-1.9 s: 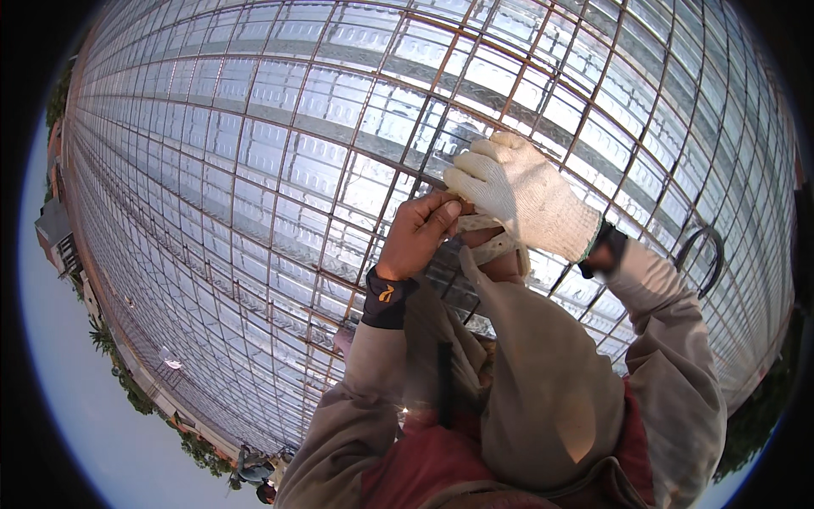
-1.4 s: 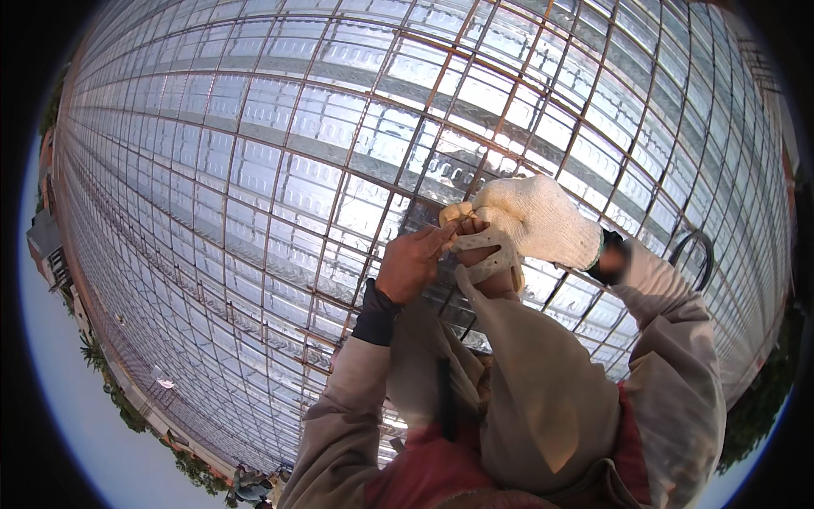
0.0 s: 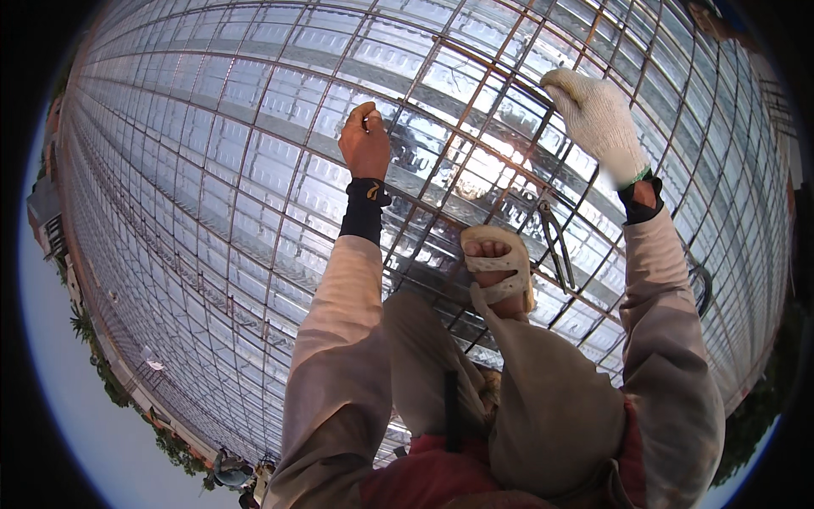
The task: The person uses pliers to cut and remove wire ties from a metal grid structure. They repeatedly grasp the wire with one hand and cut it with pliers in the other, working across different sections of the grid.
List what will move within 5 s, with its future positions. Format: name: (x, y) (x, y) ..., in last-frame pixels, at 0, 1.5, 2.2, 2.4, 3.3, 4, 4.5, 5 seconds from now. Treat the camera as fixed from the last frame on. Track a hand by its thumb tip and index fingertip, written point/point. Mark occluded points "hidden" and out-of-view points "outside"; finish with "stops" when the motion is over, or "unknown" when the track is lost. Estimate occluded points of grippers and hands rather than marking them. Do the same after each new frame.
thin tie wire: (458, 84) (484, 152) (473, 157) (474, 153) (489, 144) (476, 136) (474, 126) (473, 115)
left hand: (370, 114)/(369, 108) (457, 121)/(451, 114) (480, 187)/(479, 183) (495, 185)/(493, 179) (474, 152)/(484, 145) (473, 159)/(468, 153) (411, 225)/(411, 214) (467, 127)/(455, 114)
right hand: (546, 90)/(543, 84) (505, 198)/(502, 192) (489, 138)/(486, 149) (477, 128)/(475, 124) (452, 226)/(449, 205) (506, 109)/(497, 96) (570, 218)/(577, 198) (545, 266)/(560, 237)

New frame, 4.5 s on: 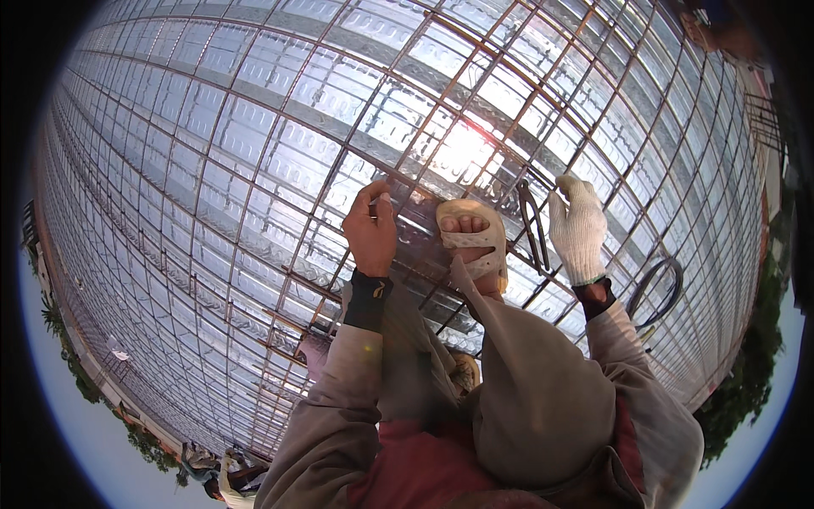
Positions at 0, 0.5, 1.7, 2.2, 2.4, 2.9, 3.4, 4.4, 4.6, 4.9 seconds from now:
metal cutting pliers: (530, 223) (523, 212) (477, 170) (475, 168) (490, 158) (495, 126) (490, 109) (465, 131) (475, 108) (485, 106)
thin tie wire: (459, 100) (459, 90) (451, 121) (448, 125) hidden hidden hidden hidden hidden hidden
left hand: (387, 196)/(388, 186) (452, 100)/(440, 88) (439, 121)/(438, 120) (438, 132)/(436, 131) (437, 173)/(437, 166) (422, 172)/(423, 163) (288, 213)/(267, 206) (293, 226)/(290, 219) stops
right hand: (551, 196)/(558, 177) (522, 246)/(537, 219) (479, 159)/(454, 166) (471, 164)/(452, 170) (475, 155)/(471, 172) (526, 135)/(543, 138) (546, 115)/(551, 98) (528, 136)/(535, 129) (547, 82)/(523, 74) (546, 121)/(549, 98)

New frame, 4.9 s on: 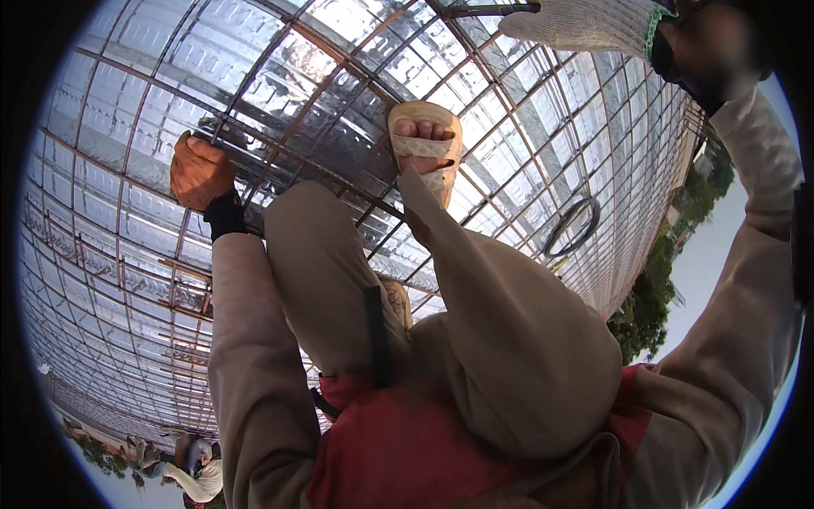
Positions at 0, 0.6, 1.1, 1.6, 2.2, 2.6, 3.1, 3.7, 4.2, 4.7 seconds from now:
metal cutting pliers: (490, 10) hidden hidden (489, 16) (490, 3) (487, 5) (499, 19) (447, 105) (455, 91) (537, 60)
thin tie wire: hidden hidden hidden hidden hidden hidden hidden hidden (248, 7) (230, 0)
left hand: (190, 142)/(187, 138) (187, 140)/(183, 138) (185, 143)/(182, 139) (191, 149)/(187, 142) (194, 149)/(189, 142) (190, 150)/(186, 143) (186, 150)/(185, 147) (362, 57)/(343, 55) (250, 40)/(260, 39) (226, 30)/(235, 31)
right hand: (540, 44)/(544, 25) (518, 31)/(523, 14) (510, 22)/(522, 9) (522, 43)/(534, 57) (531, 20)/(554, 13) (542, 22)/(550, 12) (544, 20)/(543, 10) (500, 99)/(498, 91) (487, 125)/(489, 116) (535, 106)/(537, 107)

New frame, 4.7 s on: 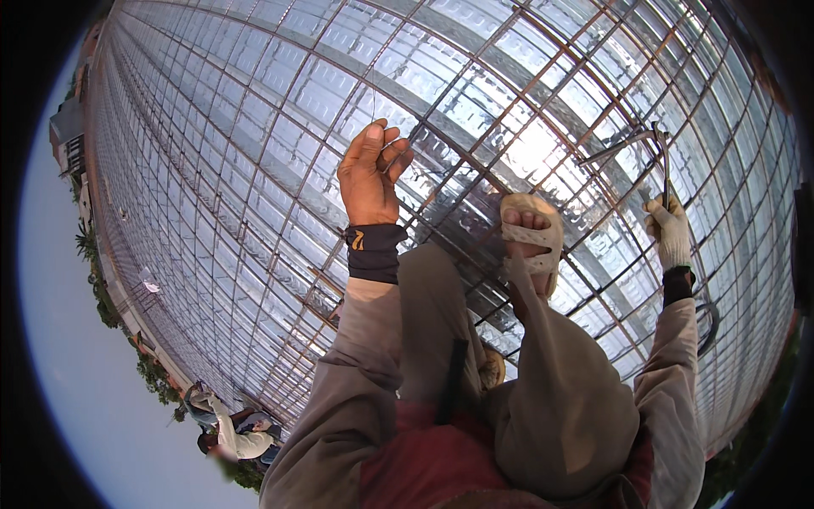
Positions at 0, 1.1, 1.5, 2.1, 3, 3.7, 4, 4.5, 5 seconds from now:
thin tie wire: (374, 104) (492, 163) (507, 205) (534, 219) (519, 233) (524, 164) (526, 68) (491, 67) (476, 65)
left hand: (372, 128)/(382, 124) (488, 165)/(491, 167) (501, 218)/(496, 202) (518, 256)/(518, 224) (503, 226)/(507, 221) (490, 178)/(497, 153) (433, 77)/(425, 64) (434, 72)/(439, 76) (453, 60)/(459, 70)
right hand: (650, 201)/(653, 202) (522, 190)/(513, 194) (543, 211)/(530, 198) (551, 219)/(549, 215) (553, 239)/(526, 222) (561, 167)/(559, 168) (616, 95)/(616, 98) (540, 73)/(543, 77) (501, 64)/(500, 70)

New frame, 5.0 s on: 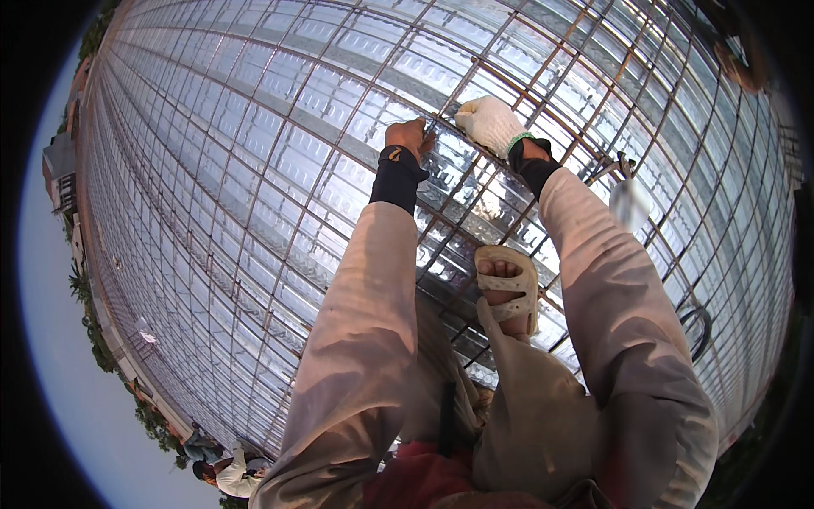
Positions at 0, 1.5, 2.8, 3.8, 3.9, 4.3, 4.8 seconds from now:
metal cutting pliers: (613, 171) (613, 171) (613, 171) (611, 170) (613, 165) (503, 180) (497, 157)
thin tie wire: (440, 120) (430, 121) (438, 109) hidden hidden hidden (438, 142)
left hand: (419, 116)/(426, 125) (428, 118)/(425, 112) (426, 105)/(426, 95) (324, 268)/(314, 260) (329, 265)/(320, 256) (483, 199)/(465, 151) (443, 145)/(430, 150)
right hand: (463, 117)/(464, 123) (432, 144)/(438, 144) (442, 127)/(444, 127) (623, 205)/(622, 203) (624, 200)/(622, 197) (569, 240)/(571, 221) (526, 180)/(519, 171)

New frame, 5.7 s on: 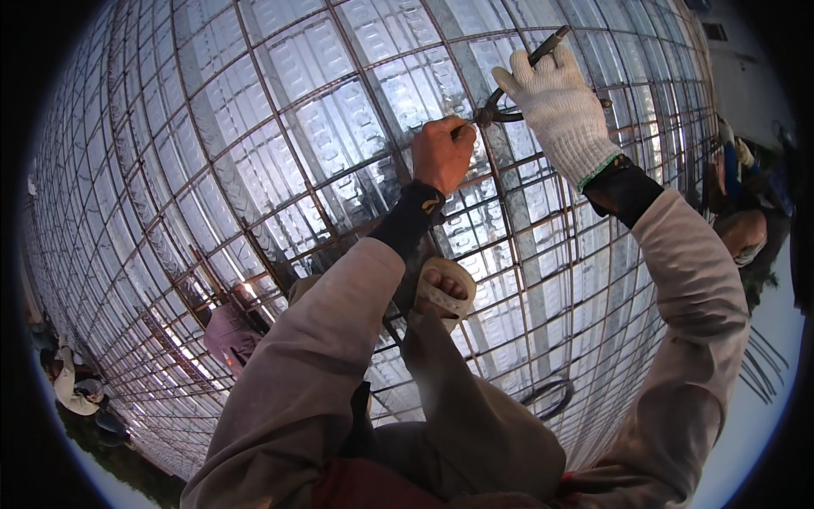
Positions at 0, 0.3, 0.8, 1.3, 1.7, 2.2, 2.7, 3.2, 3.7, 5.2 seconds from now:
metal cutting pliers: (515, 95) (508, 98) (511, 105) (504, 119) (508, 113) (507, 139) (500, 114) (503, 116) (514, 123) (518, 124)
left hand: (470, 127)/(468, 131) (477, 131)/(473, 131) (489, 133)/(484, 133) (335, 150)/(315, 127) (333, 150)/(324, 132) (329, 150)/(321, 132) (328, 150)/(322, 132) (332, 152)/(326, 131) stops
right hand: (548, 104)/(500, 64) (547, 101)/(501, 59) (543, 111)/(526, 76) (544, 124)/(540, 115) (545, 121)/(568, 125) (524, 196)/(548, 178) (552, 131)/(555, 122) (554, 130)/(552, 110) (555, 141)/(573, 129) (575, 159)/(566, 122)

